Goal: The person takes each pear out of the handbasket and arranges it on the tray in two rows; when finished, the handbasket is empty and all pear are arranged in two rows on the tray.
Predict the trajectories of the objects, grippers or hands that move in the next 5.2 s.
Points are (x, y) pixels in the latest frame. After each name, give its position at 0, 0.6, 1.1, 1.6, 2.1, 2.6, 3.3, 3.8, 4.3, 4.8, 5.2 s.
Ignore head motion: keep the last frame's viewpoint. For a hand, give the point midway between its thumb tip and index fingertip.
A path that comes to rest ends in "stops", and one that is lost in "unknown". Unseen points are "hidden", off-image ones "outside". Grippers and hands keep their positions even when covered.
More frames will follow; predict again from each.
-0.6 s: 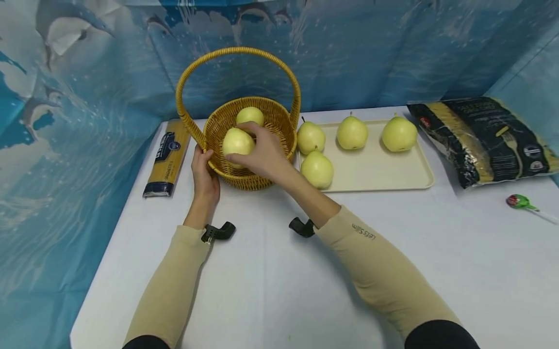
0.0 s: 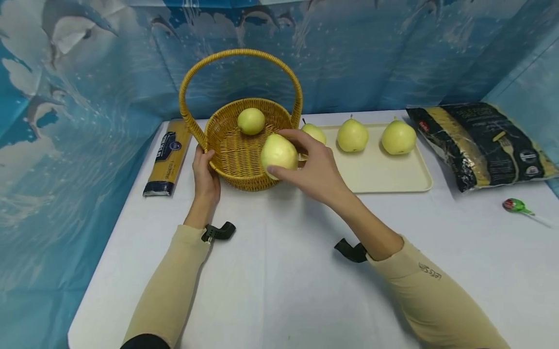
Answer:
yellow-green pear: (279, 156) (350, 159) (367, 168) (367, 171) (367, 172) (361, 171) stops
right hand: (282, 150) (354, 153) (372, 163) (375, 162) (375, 165) (374, 164) (380, 158) (368, 152) (320, 149) (281, 132) (269, 123)

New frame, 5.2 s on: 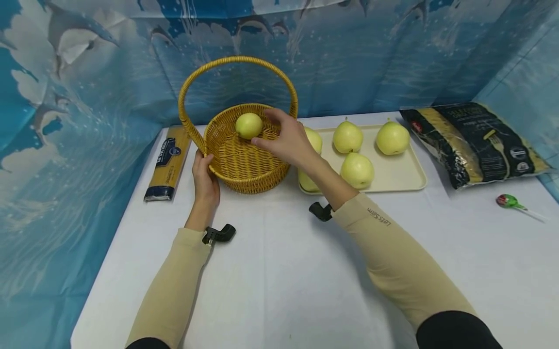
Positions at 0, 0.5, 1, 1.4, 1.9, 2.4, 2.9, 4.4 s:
yellow-green pear: (249, 126) (249, 126) (249, 126) (248, 125) (247, 125) (246, 128) (247, 131) (259, 136)
right hand: (266, 125) (261, 120) (256, 115) (253, 118) (252, 122) (252, 127) (252, 129) (263, 134)

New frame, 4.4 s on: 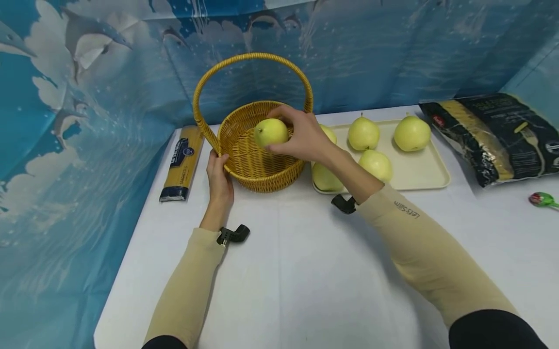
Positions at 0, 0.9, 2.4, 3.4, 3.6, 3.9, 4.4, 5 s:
yellow-green pear: (272, 135) (308, 161) (424, 156) (427, 167) (424, 167) (423, 167) (428, 167) (428, 167)
right hand: (275, 133) (315, 159) (436, 146) (433, 160) (430, 161) (432, 161) (438, 162) (442, 149)

